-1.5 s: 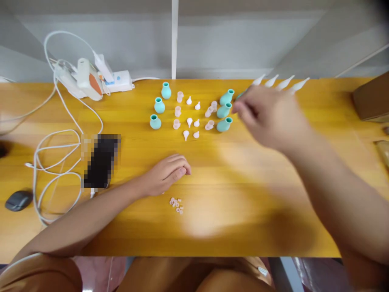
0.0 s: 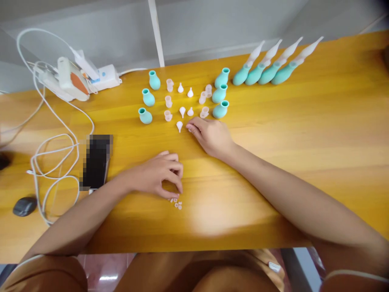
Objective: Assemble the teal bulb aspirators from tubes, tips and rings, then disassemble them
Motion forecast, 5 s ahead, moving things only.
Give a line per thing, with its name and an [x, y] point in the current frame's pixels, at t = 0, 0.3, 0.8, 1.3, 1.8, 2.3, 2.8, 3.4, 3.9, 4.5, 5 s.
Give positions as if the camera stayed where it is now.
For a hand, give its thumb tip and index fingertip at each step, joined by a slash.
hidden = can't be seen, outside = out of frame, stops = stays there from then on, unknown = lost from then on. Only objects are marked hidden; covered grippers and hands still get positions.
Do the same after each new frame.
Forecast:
white cone tip: hidden [189, 133] [180, 146] [176, 148] [175, 150] [173, 149] [174, 148] [175, 147] [174, 147] [167, 150] [169, 150]
left hand: [180, 197]/[180, 195] [179, 168]/[176, 168] [173, 157]/[170, 151] [176, 156]/[172, 154] [176, 154]/[169, 151] [175, 154]/[171, 149] [174, 152]/[170, 149] [174, 152]/[171, 150] [174, 152]/[170, 149] [171, 157]/[168, 143] [170, 157]/[170, 144]
right hand: [189, 125]/[189, 128] [186, 127]/[182, 134] [180, 141]/[176, 144] [180, 145]/[175, 147] [178, 151]/[175, 149] [178, 150]/[174, 148] [177, 149]/[174, 147] [177, 149]/[174, 147] [178, 148]/[173, 146] [180, 143]/[179, 144] [193, 121]/[194, 131]

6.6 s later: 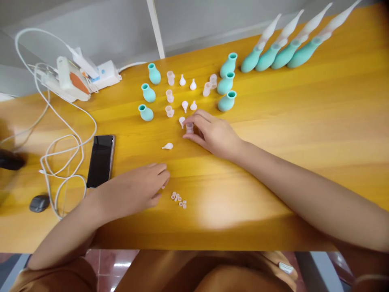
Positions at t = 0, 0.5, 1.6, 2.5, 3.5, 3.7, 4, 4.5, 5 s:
clear plastic tube: [190, 127] [188, 149] [185, 156] [188, 166] [187, 171] [187, 170] [187, 167] stops
small translucent ring: [163, 187] [177, 162] [180, 158] [183, 169] [182, 174] [182, 173] [182, 170] [183, 170] [181, 167]
left hand: [157, 190]/[162, 192] [174, 166]/[174, 163] [181, 162]/[178, 158] [186, 171]/[181, 169] [184, 178]/[177, 177] [183, 178]/[178, 175] [184, 176]/[178, 173] [184, 174]/[179, 171] [164, 157]/[160, 158]
right hand: [184, 136]/[185, 126] [183, 161]/[186, 150] [181, 172]/[185, 159] [184, 180]/[187, 170] [181, 178]/[187, 174] [181, 180]/[186, 174] [182, 180]/[185, 173] [182, 181]/[186, 172] [182, 179]/[185, 168]

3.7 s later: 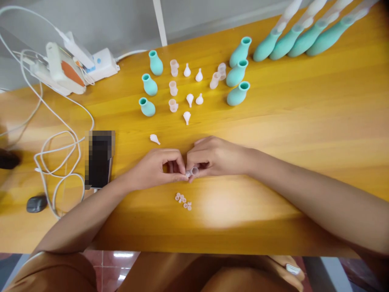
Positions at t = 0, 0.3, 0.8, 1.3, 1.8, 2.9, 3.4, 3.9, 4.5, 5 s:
white cone tip: [154, 139] [154, 139] [154, 139] [154, 139] [156, 139] [171, 146] [175, 144] [177, 145] [180, 147] [178, 149]
clear plastic tube: [193, 171] [194, 168] [194, 168] [194, 165] [192, 153] [188, 156] [190, 145] [190, 142] [190, 146] [188, 149]
small translucent ring: [188, 174] [188, 171] [189, 171] [187, 168] [186, 155] [181, 157] hidden hidden hidden hidden
left hand: [189, 179]/[182, 176] [189, 177]/[183, 173] [190, 174]/[184, 172] [168, 157]/[164, 157] [155, 146]/[159, 133] [172, 148]/[170, 143] [174, 145]/[169, 143] [178, 146]/[171, 144] [179, 149]/[176, 145] [179, 153]/[173, 151]
right hand: [187, 181]/[192, 174] [188, 182]/[191, 173] [188, 183]/[191, 172] [188, 181]/[190, 167] [183, 168]/[188, 156] [183, 171]/[184, 158] [183, 159]/[184, 149] [183, 157]/[183, 145] [185, 157]/[181, 146] [184, 162]/[180, 150]

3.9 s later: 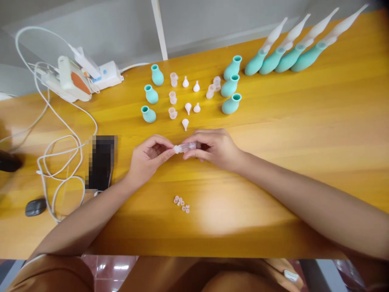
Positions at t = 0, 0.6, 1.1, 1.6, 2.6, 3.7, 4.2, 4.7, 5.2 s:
white cone tip: [177, 149] [179, 151] [178, 153] [178, 155] [172, 154] stops
clear plastic tube: [188, 147] [189, 150] [187, 153] [187, 155] [183, 153] [179, 147] [184, 150] stops
teal bulb: [231, 104] [231, 104] [231, 104] [231, 104] [231, 104] [227, 108] [226, 111] [220, 110] [205, 142]
left hand: [178, 151]/[171, 149] [178, 153]/[175, 150] [179, 157]/[173, 155] [179, 158]/[173, 157] [176, 159]/[171, 150] stops
right hand: [182, 161]/[182, 150] [184, 161]/[181, 150] [183, 165]/[179, 154] [184, 168]/[178, 156] [255, 123]/[230, 91] [230, 103]/[224, 94] [228, 108]/[216, 97] [222, 109]/[214, 110] [209, 144]/[193, 141]

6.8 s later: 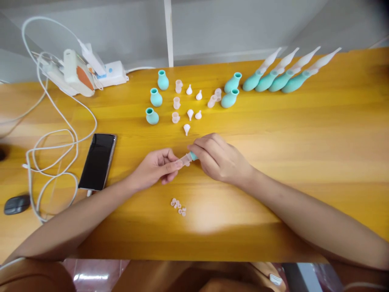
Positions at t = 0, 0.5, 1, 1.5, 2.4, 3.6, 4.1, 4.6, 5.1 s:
white cone tip: [177, 165] [174, 160] [176, 166] [174, 164] hidden [349, 55] [351, 56] stops
clear plastic tube: [186, 160] [184, 157] [185, 162] [182, 160] hidden [333, 67] stops
teal bulb: [194, 156] [193, 155] [193, 159] [191, 157] hidden [318, 78] [316, 81] stops
left hand: [186, 163]/[172, 166] [185, 164]/[172, 163] [183, 170]/[171, 170] [181, 168]/[171, 166] [168, 159]/[170, 155] [174, 163]/[179, 163] stops
right hand: [198, 155]/[183, 151] [198, 156]/[182, 152] [198, 158]/[183, 156] [199, 157]/[182, 154] [378, 28]/outside [310, 87]/[306, 80] [335, 80]/[338, 71] unknown

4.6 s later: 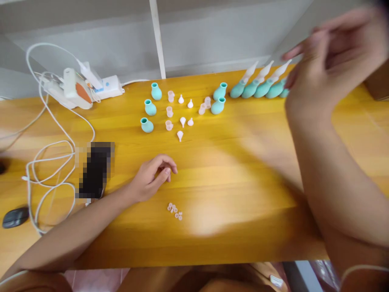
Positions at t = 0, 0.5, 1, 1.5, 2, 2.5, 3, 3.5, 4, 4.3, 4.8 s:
white cone tip: [190, 122] [190, 122] [190, 121] [192, 124] [200, 129] [184, 160] [176, 165] stops
small translucent ring: hidden hidden hidden hidden [179, 182] [176, 172] hidden hidden hidden hidden hidden
left hand: [170, 169]/[174, 169] [168, 167]/[173, 169] [177, 211]/[179, 208] [182, 220]/[182, 215] [180, 181]/[178, 180] [174, 170]/[170, 167] [173, 165]/[171, 165] [174, 167]/[170, 165] [170, 163]/[169, 166] [176, 172]/[171, 167] [173, 167]/[174, 167]

